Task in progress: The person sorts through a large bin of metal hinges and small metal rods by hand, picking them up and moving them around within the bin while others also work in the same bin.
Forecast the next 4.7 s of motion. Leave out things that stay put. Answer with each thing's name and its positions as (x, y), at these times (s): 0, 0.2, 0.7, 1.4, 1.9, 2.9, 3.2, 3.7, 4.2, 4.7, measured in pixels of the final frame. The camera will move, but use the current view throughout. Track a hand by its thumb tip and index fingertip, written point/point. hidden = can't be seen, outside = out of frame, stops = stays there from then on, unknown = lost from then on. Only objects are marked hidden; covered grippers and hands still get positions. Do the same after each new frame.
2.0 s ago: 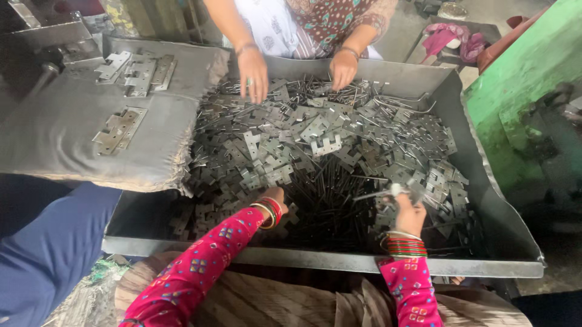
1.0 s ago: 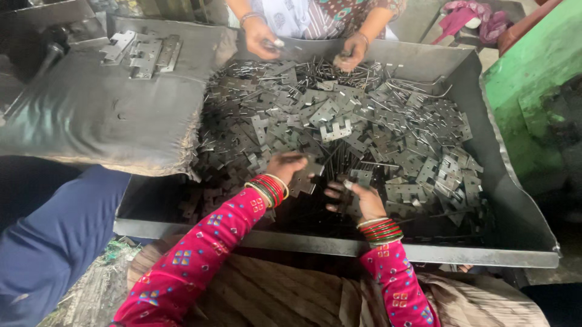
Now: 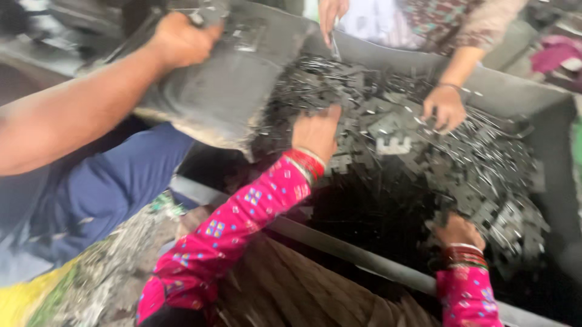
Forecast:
steel hinge: (316, 109) (236, 60) (190, 74) stops
steel hinge: hidden hidden (460, 208) (389, 183) (433, 189) (282, 56) (209, 69) (213, 82) stops
steel hinge: hidden hidden hidden hidden hidden hidden hidden (489, 211) (372, 186) (463, 191)
left hand: (330, 139)/(332, 115) (251, 72)/(245, 67) (334, 143)/(332, 137) (339, 159)/(341, 150) (339, 167)/(339, 151) (266, 74)/(268, 66) (189, 62)/(189, 61) (334, 155)/(335, 153) (334, 163)/(336, 154) (356, 146)/(355, 140)
right hand: (431, 223)/(447, 217) (433, 228)/(448, 221) (476, 202)/(474, 201) (381, 183)/(392, 180) (419, 182)/(417, 185) (432, 219)/(455, 222) (431, 222)/(457, 226) (510, 213)/(490, 195) (364, 195)/(378, 192) (452, 188)/(443, 184)

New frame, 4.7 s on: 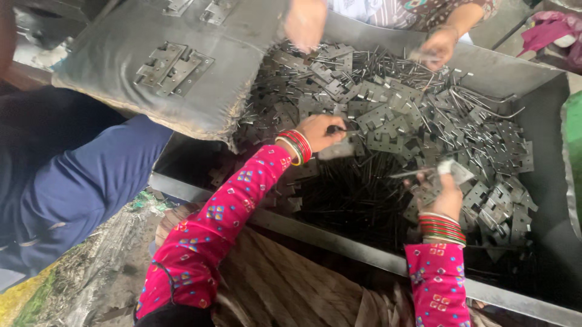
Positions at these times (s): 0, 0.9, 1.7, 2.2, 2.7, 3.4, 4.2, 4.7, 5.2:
steel hinge: (447, 174) (314, 83) (190, 66) stops
shiny steel hinge: hidden hidden (441, 180) (343, 161) (399, 191) (219, 34) (138, 62) stops
steel hinge: hidden hidden hidden hidden hidden hidden (510, 177) (397, 172) (446, 177)
left hand: (340, 135)/(340, 129) (306, 106)/(311, 85) (313, 156)/(309, 148) (312, 140)/(314, 125) (337, 127)/(341, 123) (221, 53)/(220, 41) (339, 160)/(343, 152) (347, 173)/(347, 172) (355, 128)/(349, 119)
right hand: (437, 172)/(428, 168) (403, 187)/(419, 193) (458, 175)/(445, 163) (333, 176)/(337, 169) (408, 168)/(399, 168) (436, 224)/(449, 213) (520, 207)/(531, 204) (389, 176)/(400, 172) (454, 167)/(442, 162)

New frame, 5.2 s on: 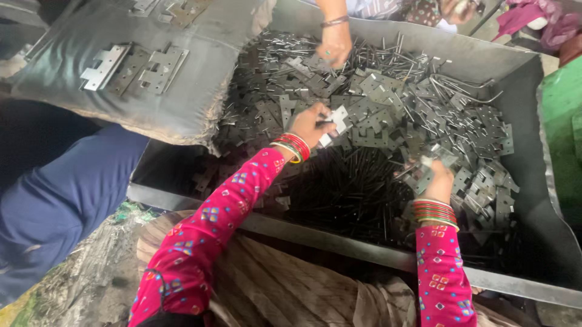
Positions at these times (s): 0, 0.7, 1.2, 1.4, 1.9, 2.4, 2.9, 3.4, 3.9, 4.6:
steel hinge: (427, 168) (269, 69) (65, 42) (80, 57) stops
steel hinge: hidden hidden hidden hidden (449, 196) (322, 173) (389, 178) (333, 135) (153, 73) (176, 71)
left hand: (335, 126)/(329, 117) (265, 87)/(263, 76) (83, 31)/(61, 18) (225, 54)/(225, 45) (292, 170)/(291, 168) (304, 143)/(296, 134) (314, 119)/(308, 114) (316, 152)/(318, 131) (191, 70)/(185, 57) (291, 158)/(288, 154)
right hand: (434, 158)/(423, 153) (413, 173)/(426, 170) (427, 178)/(436, 172) (422, 183)/(434, 176) (471, 175)/(458, 178) (320, 182)/(330, 177) (403, 153)/(387, 156) (369, 183)/(385, 183) (428, 202)/(440, 198) (499, 187)/(478, 180)

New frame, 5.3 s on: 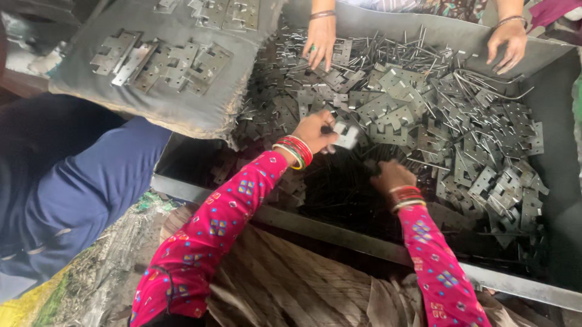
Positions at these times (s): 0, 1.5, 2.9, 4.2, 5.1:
steel hinge: (375, 167) (170, 1) (173, 32) hidden hidden
steel hinge: hidden hidden (311, 149) (327, 133) (193, 65)
left hand: (336, 135)/(333, 128) outside (291, 173)/(295, 161) (324, 131)/(323, 117) (220, 68)/(213, 55)
right hand: (373, 182)/(382, 175) (382, 155)/(383, 136) (319, 157)/(328, 152) (444, 180)/(463, 178) (440, 179)/(440, 174)

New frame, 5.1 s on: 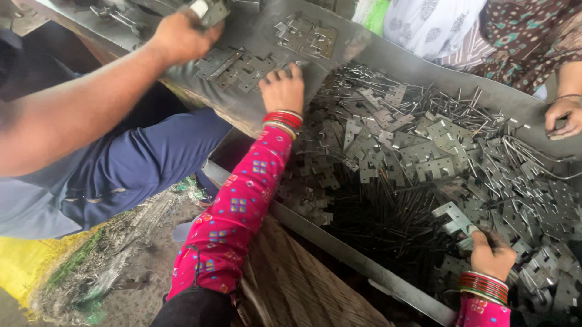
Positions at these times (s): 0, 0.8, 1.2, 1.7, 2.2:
steel hinge: (457, 223) (433, 196) (372, 184) (434, 218) (402, 174)
left hand: (292, 77)/(289, 64) (342, 174)/(339, 173) (361, 155)/(359, 149) (400, 162)/(395, 159) (388, 181)/(393, 168)
right hand: (477, 231)/(477, 226) (419, 198)/(417, 196) (368, 190)/(377, 189) (448, 206)/(435, 200) (447, 207)/(464, 210)

